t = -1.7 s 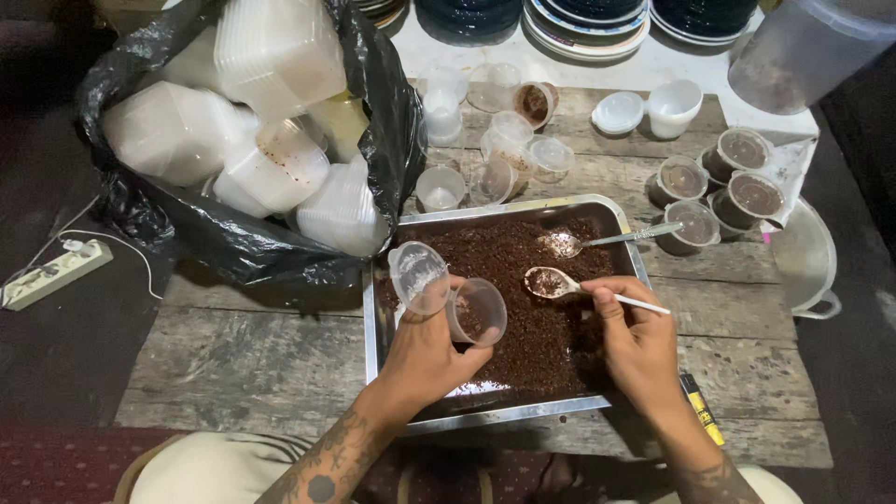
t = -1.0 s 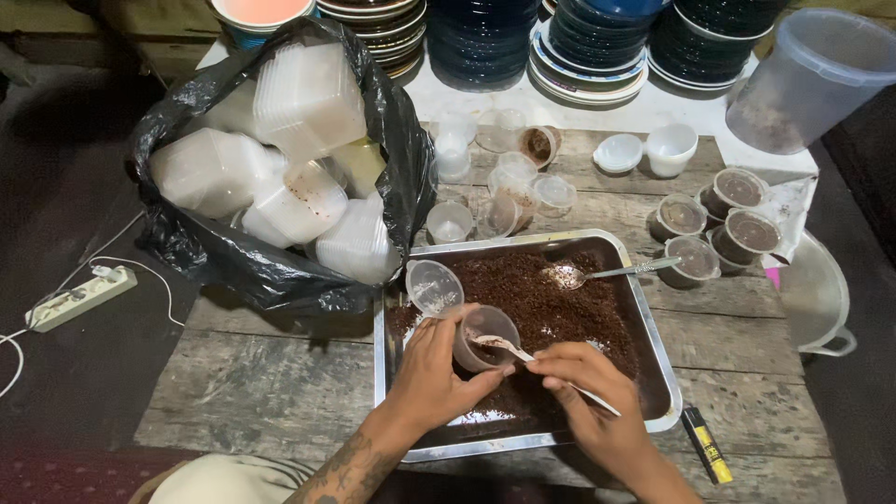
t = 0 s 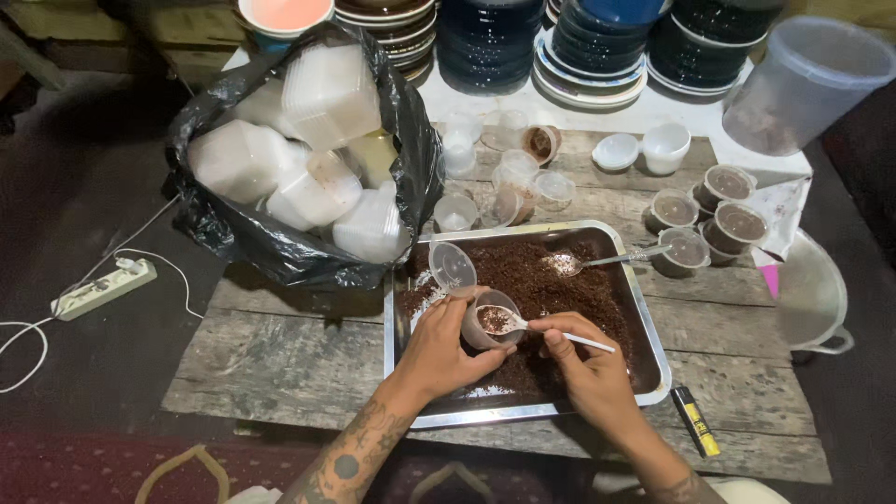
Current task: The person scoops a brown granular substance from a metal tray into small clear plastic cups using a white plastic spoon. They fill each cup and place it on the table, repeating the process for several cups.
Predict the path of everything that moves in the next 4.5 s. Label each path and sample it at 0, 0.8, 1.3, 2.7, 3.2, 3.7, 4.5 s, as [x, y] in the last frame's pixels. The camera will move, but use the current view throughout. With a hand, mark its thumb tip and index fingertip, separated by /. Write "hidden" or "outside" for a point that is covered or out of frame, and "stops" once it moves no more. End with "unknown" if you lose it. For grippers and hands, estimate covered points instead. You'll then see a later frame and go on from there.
small clear plastic cup with hinged lid: [490, 321] [480, 318] [484, 314] [493, 321] [493, 323] [462, 301] [458, 289]
white plastic spoon: [538, 328] [528, 330] [528, 323] [534, 337] [534, 336] [620, 292] [546, 345]
left hand: [507, 351]/[489, 292] [518, 345]/[494, 288] [500, 333]/[483, 285] [508, 348]/[489, 290] [498, 352]/[492, 298] [486, 316]/[457, 270] [486, 304]/[454, 261]
right hand: [549, 333]/[530, 329] [535, 329]/[521, 324] [538, 319]/[522, 317] [545, 338]/[528, 334] [546, 329]/[526, 331] [629, 295]/[621, 294] [549, 333]/[547, 351]

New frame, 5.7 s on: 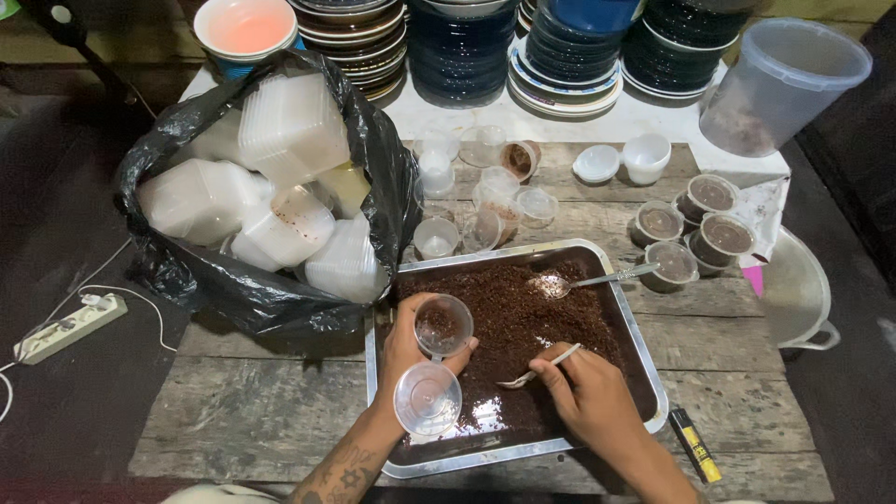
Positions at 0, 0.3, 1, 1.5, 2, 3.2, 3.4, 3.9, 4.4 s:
small clear plastic cup with hinged lid: [442, 328] [443, 326] [456, 335] [465, 349] [470, 354] [474, 356] [472, 354] [474, 362] [476, 362]
white plastic spoon: [539, 370] [559, 349] [560, 342] [594, 324] [537, 362] [527, 367] [533, 365] [516, 371] [516, 370]
left hand: [472, 345]/[438, 299] [472, 343]/[436, 298] [485, 357]/[455, 310] [494, 380]/[471, 328] [499, 385]/[478, 330] [500, 392]/[479, 324] stops
right hand: [536, 368]/[539, 368] [566, 346]/[562, 344] [565, 340]/[557, 341] [618, 319]/[597, 320] [556, 376]/[541, 370] [546, 381]/[526, 374] [554, 378]/[535, 367] [532, 373]/[514, 370] [530, 373]/[514, 368]

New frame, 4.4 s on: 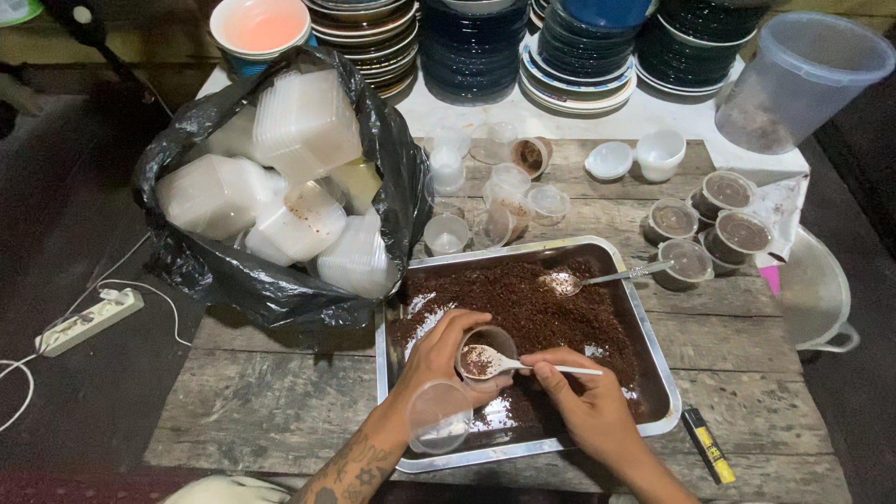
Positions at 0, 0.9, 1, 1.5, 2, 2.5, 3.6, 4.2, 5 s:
left hand: [508, 381]/[490, 318] [510, 376]/[483, 326] [503, 375]/[493, 324] [508, 378]/[483, 331] [504, 380]/[483, 325] [505, 377]/[487, 315] [491, 377]/[475, 299] [501, 377]/[484, 305] [504, 379]/[489, 324]

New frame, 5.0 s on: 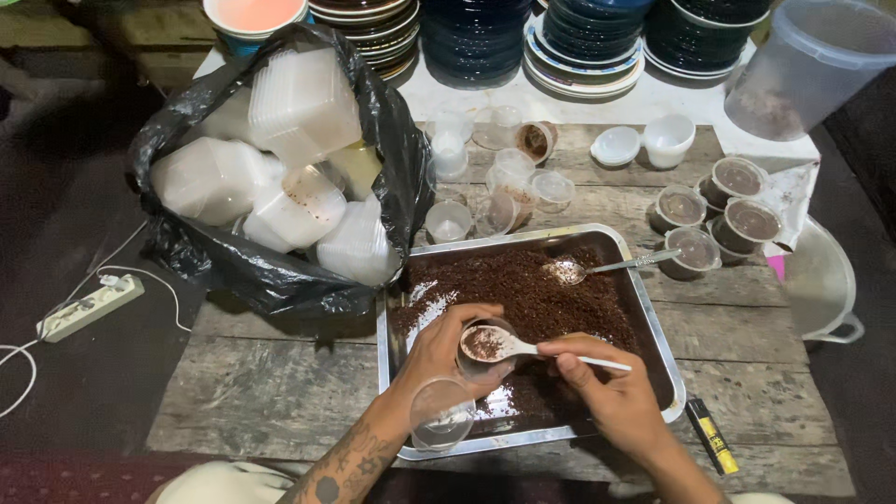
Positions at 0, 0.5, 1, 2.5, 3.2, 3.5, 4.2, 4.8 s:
small clear plastic cup with hinged lid: [486, 350] [489, 355] [486, 357] [483, 336] [469, 332] [492, 352] [506, 376] [482, 336]
white plastic spoon: [539, 350] [538, 351] [530, 359] [526, 325] [502, 310] [525, 320] [551, 351] [617, 323]
left hand: [509, 369]/[495, 314] [510, 372]/[492, 325] [509, 368]/[494, 317] [511, 370]/[487, 309] [503, 353]/[461, 301] [503, 383]/[498, 317] [519, 394]/[517, 342] [505, 365]/[481, 302]
right hand: [560, 359]/[541, 351] [558, 358]/[541, 350] [547, 364]/[526, 359] [534, 375]/[568, 311] [614, 359]/[619, 327] [563, 354]/[579, 301] [559, 343]/[556, 342] [638, 319]/[621, 317]

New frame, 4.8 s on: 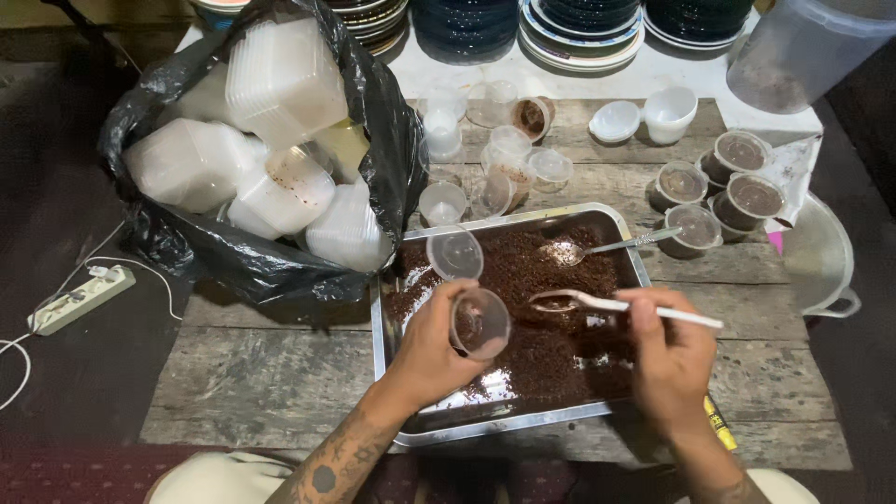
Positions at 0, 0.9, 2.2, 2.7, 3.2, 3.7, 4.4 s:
small clear plastic cup with hinged lid: [477, 322] [449, 313] [458, 320] [459, 314] [466, 308] [480, 324] [488, 337]
white plastic spoon: [616, 305] [588, 305] [582, 301] [576, 305] [608, 294] [541, 342] [536, 337]
left hand: [501, 350]/[476, 287] [483, 352]/[459, 271] [483, 336]/[457, 286] [478, 342]/[455, 281] [487, 336]/[461, 280] [512, 360]/[482, 293] [512, 368]/[492, 304]
right hand: [638, 301]/[620, 299] [592, 305]/[585, 305] [590, 299]/[577, 301] [583, 299]/[567, 305] [629, 282]/[606, 288] [557, 357]/[537, 339] [552, 329]/[528, 335]

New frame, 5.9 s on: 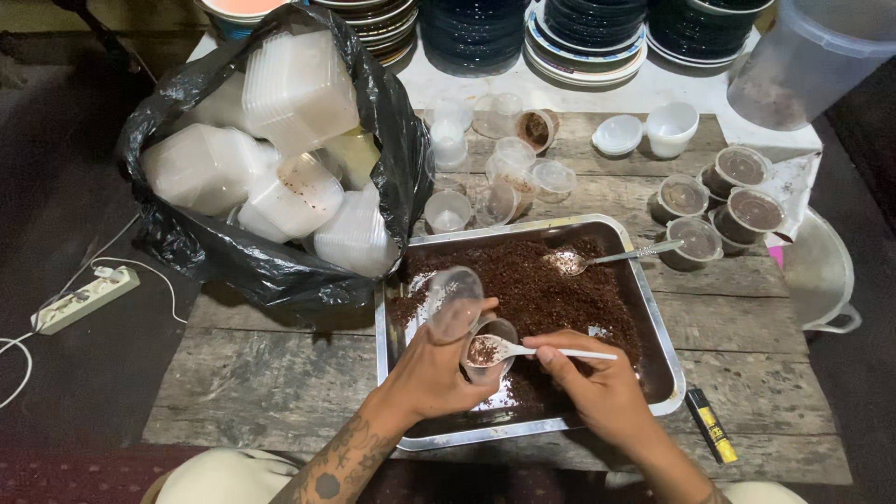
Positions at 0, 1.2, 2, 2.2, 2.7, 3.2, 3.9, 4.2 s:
small clear plastic cup with hinged lid: [487, 350] [485, 353] [482, 348] [484, 344] [481, 340] [472, 323] stops
white plastic spoon: [535, 351] [534, 352] [533, 350] [535, 350] [557, 334] [634, 331] [581, 335] [587, 332]
left hand: [501, 371]/[499, 302] [514, 370]/[498, 317] [509, 360]/[490, 311] [509, 362]/[495, 313] [506, 358]/[480, 302] [501, 340]/[471, 288] [501, 340]/[474, 289] [502, 341]/[477, 292]
right hand: [542, 353]/[524, 344] [547, 352]/[532, 346] [544, 350]/[528, 346] [547, 351]/[529, 348] [572, 336]/[551, 329] [635, 313]/[635, 331] [577, 326]/[579, 331] [586, 326]/[590, 332]

